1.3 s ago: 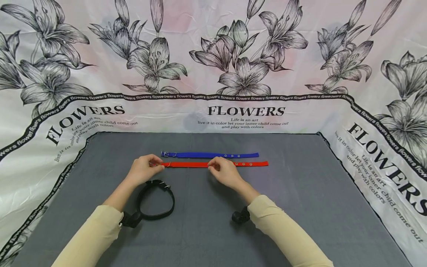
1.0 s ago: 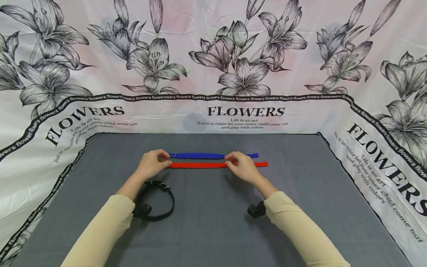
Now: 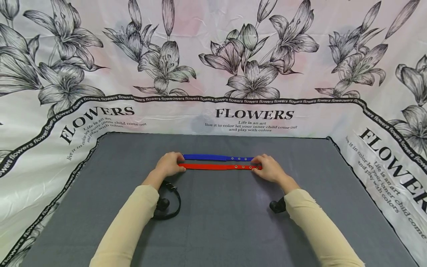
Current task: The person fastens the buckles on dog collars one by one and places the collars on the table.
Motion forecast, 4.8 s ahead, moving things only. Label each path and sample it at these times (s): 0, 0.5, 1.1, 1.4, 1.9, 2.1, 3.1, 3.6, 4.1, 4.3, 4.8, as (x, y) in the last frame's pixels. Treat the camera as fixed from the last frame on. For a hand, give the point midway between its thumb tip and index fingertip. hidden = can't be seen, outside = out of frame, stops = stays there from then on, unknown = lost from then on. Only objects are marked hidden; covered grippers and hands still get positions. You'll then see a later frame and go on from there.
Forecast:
red dog collar: (215, 167) (215, 167) (215, 167) (215, 165) (215, 162) (215, 162) (215, 158) (215, 157) (217, 164) (217, 170) (217, 182)
left hand: (188, 165) (187, 167) (187, 166) (185, 165) (182, 162) (181, 161) (175, 156) (177, 150) (176, 142) (176, 141) (182, 142)
right hand: (255, 165) (258, 167) (260, 167) (260, 165) (259, 164) (260, 164) (266, 161) (261, 156) (263, 149) (264, 147) (258, 146)

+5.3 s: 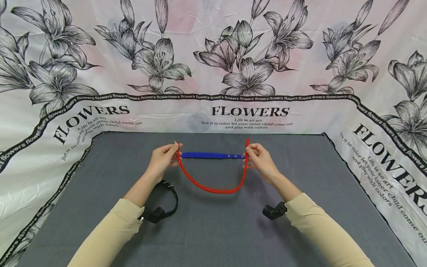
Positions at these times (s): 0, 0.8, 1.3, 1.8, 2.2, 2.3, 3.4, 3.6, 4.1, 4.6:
red dog collar: (214, 191) (215, 203) (215, 206) (215, 209) (216, 210) (216, 210) (215, 207) stops
left hand: (185, 144) (196, 151) (207, 155) (215, 159) (217, 161) stops
right hand: (248, 148) (233, 159) (227, 164) stops

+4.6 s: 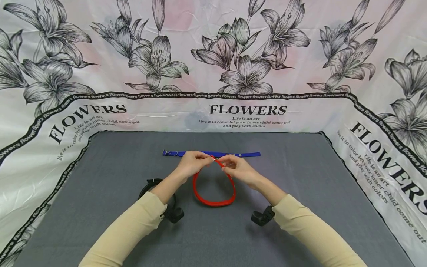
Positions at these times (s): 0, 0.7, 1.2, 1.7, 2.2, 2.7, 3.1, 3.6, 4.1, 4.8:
right hand: (223, 165) (223, 165) (221, 163) (221, 162) (223, 163) (220, 161) (220, 161) (223, 158) (221, 155) (222, 165)

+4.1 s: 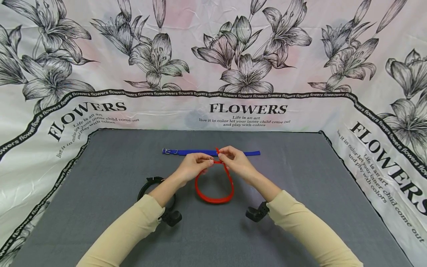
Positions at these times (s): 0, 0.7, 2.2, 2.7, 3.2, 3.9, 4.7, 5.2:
left hand: (217, 161) (219, 160) (214, 156) (211, 152) (207, 148) (213, 152) (210, 149) (215, 156)
right hand: (221, 154) (223, 164) (220, 164) stops

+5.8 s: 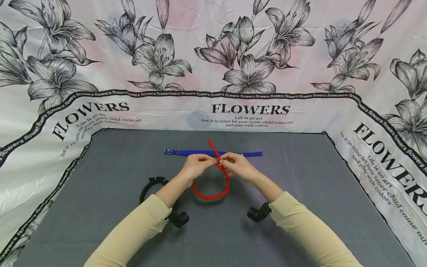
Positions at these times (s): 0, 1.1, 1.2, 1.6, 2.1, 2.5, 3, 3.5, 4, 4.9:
right hand: (222, 161) (221, 161) (221, 161) (223, 158) (224, 157) (224, 159) (224, 152) (223, 152) (225, 158) (224, 165)

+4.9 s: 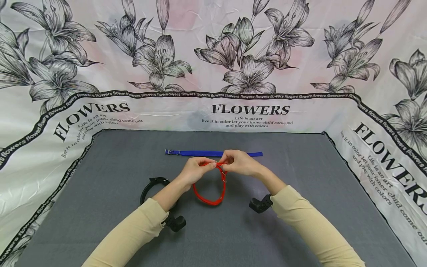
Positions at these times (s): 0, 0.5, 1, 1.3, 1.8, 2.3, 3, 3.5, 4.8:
red dog collar: (208, 202) (209, 202) (210, 201) (212, 202) (212, 196) (211, 194) (213, 205) (213, 212) (214, 213)
left hand: (220, 162) (219, 162) (219, 162) (221, 163) (216, 157) (211, 154) (206, 172) (206, 181) (196, 158)
right hand: (225, 166) (223, 161) (225, 162) (224, 164) (223, 161) (225, 167) (225, 177) (225, 184) (239, 159)

